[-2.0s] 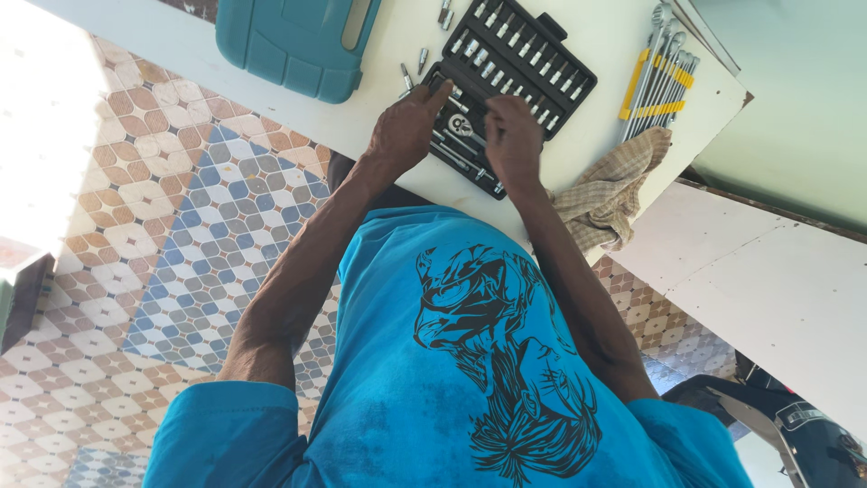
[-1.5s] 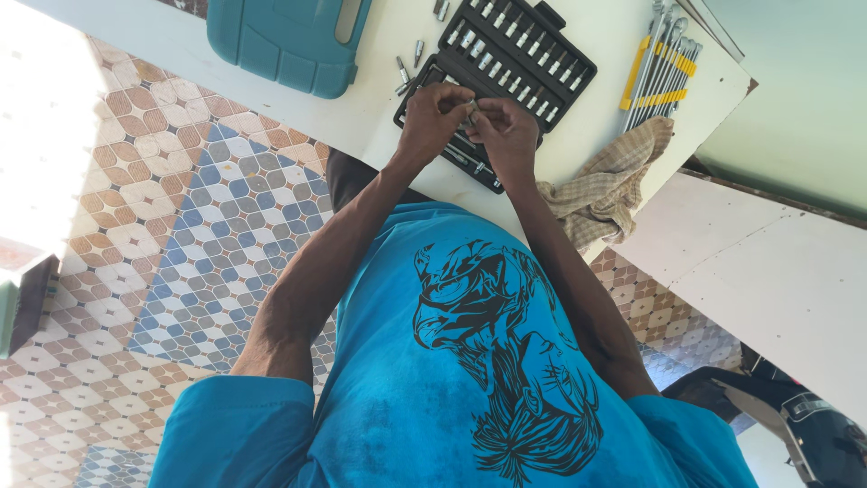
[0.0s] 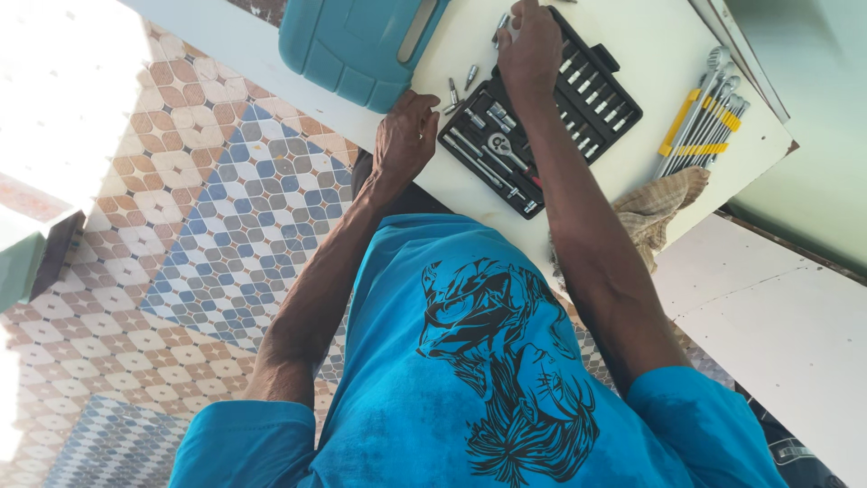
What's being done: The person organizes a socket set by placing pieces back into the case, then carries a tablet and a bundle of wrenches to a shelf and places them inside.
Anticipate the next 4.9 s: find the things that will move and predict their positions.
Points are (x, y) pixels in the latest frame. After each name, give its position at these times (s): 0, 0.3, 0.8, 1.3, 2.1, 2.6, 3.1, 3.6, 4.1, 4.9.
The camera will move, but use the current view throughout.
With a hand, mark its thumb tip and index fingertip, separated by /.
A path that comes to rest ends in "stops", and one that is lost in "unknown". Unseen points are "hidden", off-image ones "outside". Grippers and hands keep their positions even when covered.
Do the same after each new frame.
short chrome socket: (509, 28) (500, 16) (575, 86) (554, 114) hidden hidden (522, 130) (560, 140) (545, 153) (515, 137)
left hand: (436, 118)/(437, 106) (427, 121)/(428, 111) (459, 123)/(463, 109) (482, 132)/(486, 119) (495, 142)/(499, 133) (470, 112)/(473, 99) (465, 119)/(469, 107) (462, 129)/(466, 118) (507, 155)/(512, 141) (505, 156)/(507, 142)
right hand: (502, 31)/(518, 9) (490, 23)/(506, 15) (575, 93)/(581, 85) (550, 131)/(557, 120) (531, 139)/(537, 132) (528, 143)/(533, 137) (523, 139)/(530, 135) (558, 149)/(561, 146) (548, 161)/(550, 160) (518, 145)/(523, 143)

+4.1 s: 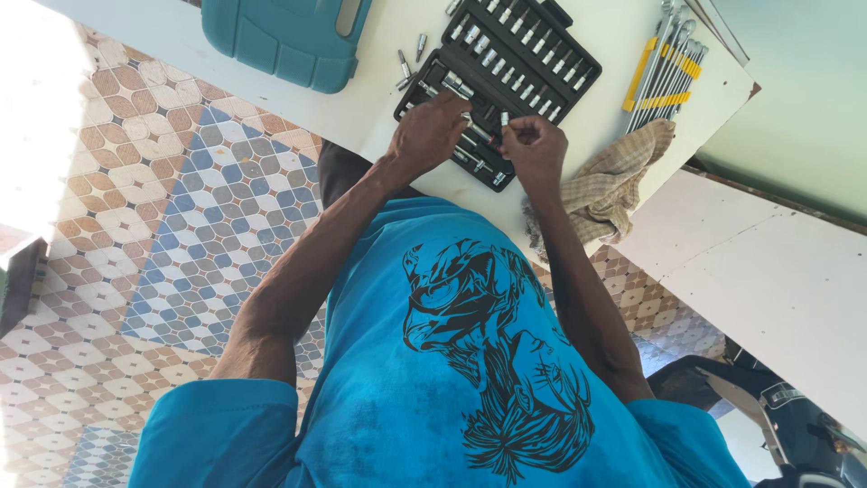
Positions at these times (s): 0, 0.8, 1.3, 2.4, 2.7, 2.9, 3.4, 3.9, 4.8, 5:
short chrome socket: (504, 119) (472, 107) (474, 101) (510, 126) (510, 127) (508, 124) (505, 123) hidden hidden hidden
long chrome bit socket: (404, 64) (404, 64) (404, 64) (404, 64) (404, 64) (404, 64) (404, 64) (438, 85) (497, 123) (497, 125)
left hand: (464, 125)/(467, 109) (463, 126)/(463, 111) (465, 114)/(461, 108) (495, 120)/(496, 117) (498, 122)/(494, 111) (497, 118)/(493, 107) (427, 108)/(424, 98) (381, 118)/(376, 109) (464, 134)/(463, 125) (460, 141)/(460, 130)
right hand: (508, 128)/(510, 127) (476, 114)/(480, 112) (478, 109)/(477, 113) (531, 148)/(537, 143) (510, 136)/(519, 127) (510, 133)/(517, 128) (501, 130)/(510, 120) (395, 71)/(405, 55) (501, 138)/(503, 127) (505, 136)/(505, 127)

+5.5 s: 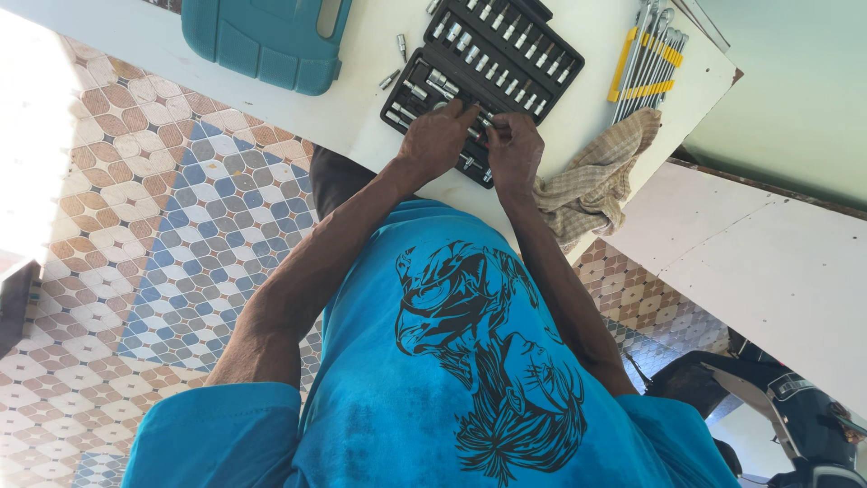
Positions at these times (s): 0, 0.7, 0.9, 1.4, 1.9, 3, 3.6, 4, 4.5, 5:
chrome bit socket: (389, 80) (389, 80) (379, 80) (449, 53) (509, 132) (500, 124) (522, 139) (560, 158) hidden hidden
chrome socket: (433, 5) (433, 5) (433, 5) (433, 5) (433, 5) (433, 5) (476, 74) (503, 117) hidden hidden
left hand: (456, 140)/(475, 104) (430, 146)/(433, 123) (380, 142)/(380, 130) (377, 122)/(378, 109) (421, 122)/(423, 108) (423, 31)/(423, 4) (428, 7)/outside (495, 127)/(505, 106) (512, 138)/(527, 135) (508, 132)/(514, 129)
right hand: (488, 129)/(496, 121) (458, 110)/(464, 93) (382, 81)/(381, 67) (446, 61)/(452, 50) (507, 138)/(512, 126) (495, 127)/(498, 117) (517, 140)/(523, 132) (566, 157)/(565, 146) (528, 149)/(532, 147) (522, 140)/(526, 137)

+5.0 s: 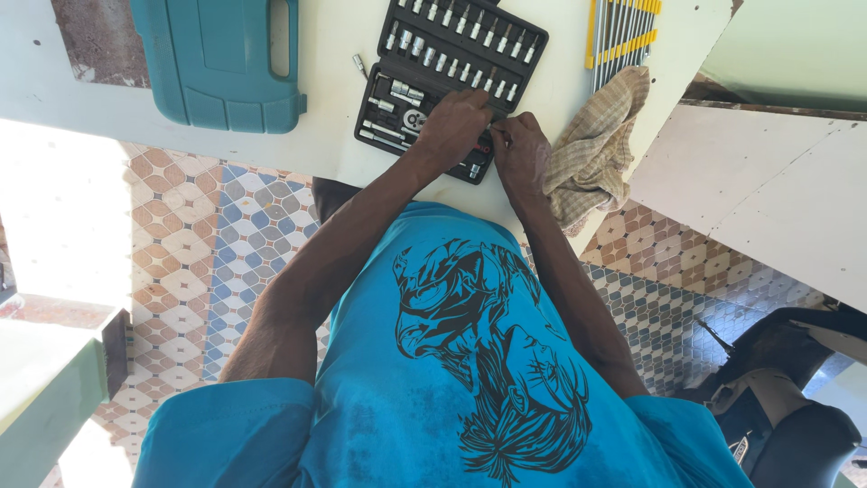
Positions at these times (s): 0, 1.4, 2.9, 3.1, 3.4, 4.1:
small chrome socket: hidden hidden hidden hidden (464, 87) (479, 121)
left hand: (478, 124)/(483, 120) (423, 120)/(422, 112) (335, 117)/(333, 110) (339, 112)/(337, 103) (383, 118)/(380, 112) (453, 137)/(456, 120)

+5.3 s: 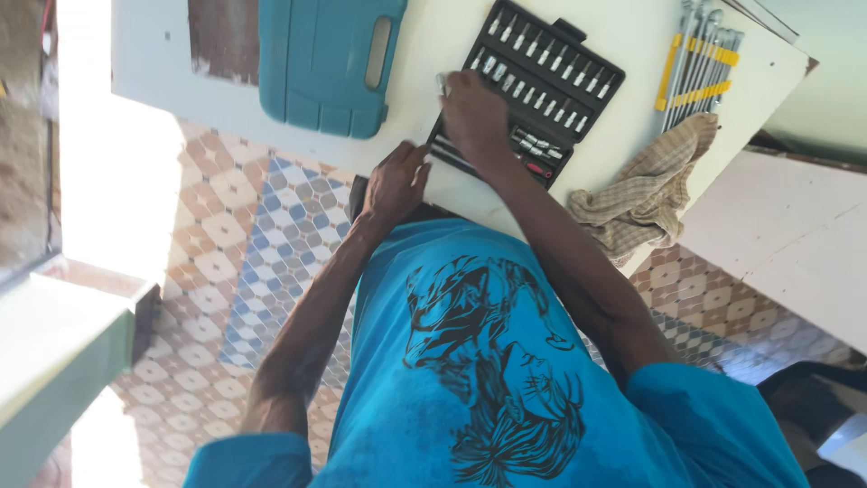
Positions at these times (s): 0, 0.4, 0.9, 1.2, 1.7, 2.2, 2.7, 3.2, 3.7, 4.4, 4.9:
small chrome bit socket: (442, 84) (500, 107) (577, 138) (519, 143) (500, 126) (504, 124) (505, 127) hidden hidden hidden hidden
left hand: (430, 170)/(433, 151) (407, 158)/(412, 141) (441, 156)/(447, 140) (460, 162)/(466, 144) (463, 162)/(467, 144) (446, 148)/(448, 131) (427, 140)/(428, 124) (428, 149)/(429, 132) (437, 158)/(438, 139) (430, 155)/(430, 136) (422, 164)/(421, 144)
right hand: (446, 102)/(451, 86) (420, 91)/(422, 83) (571, 142)/(578, 125) (520, 154)/(528, 137) (507, 136)/(510, 120) (513, 138)/(516, 135) (511, 139)/(516, 139) (461, 145)/(465, 141) (462, 152)/(460, 148) (456, 143)/(456, 140) (569, 147)/(580, 134)

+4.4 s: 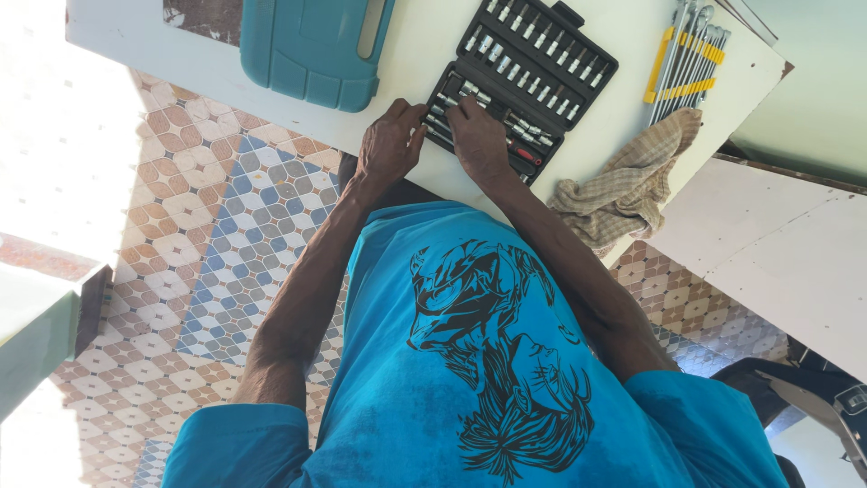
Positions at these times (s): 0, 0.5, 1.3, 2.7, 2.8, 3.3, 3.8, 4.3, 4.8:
black socket set case: (518, 92) (518, 92) (518, 92) (520, 98) (519, 97) (520, 97) (513, 102) (499, 120) (493, 121)
left hand: (424, 131)/(426, 111) (415, 140)/(415, 119) (452, 157)/(453, 156) (457, 152)/(451, 144) (456, 149)/(454, 144) (455, 137)/(457, 149) (447, 127)/(463, 136) (437, 123)/(472, 123) (461, 123)/(468, 130)
right hand: (451, 121)/(452, 117) (566, 130)/(579, 117) (574, 45)/(586, 22) (598, 46)/(599, 36) (598, 45)/(599, 36) (597, 54)/(598, 42) (588, 74)/(590, 57) (500, 180)/(506, 148) (539, 169)/(570, 150)

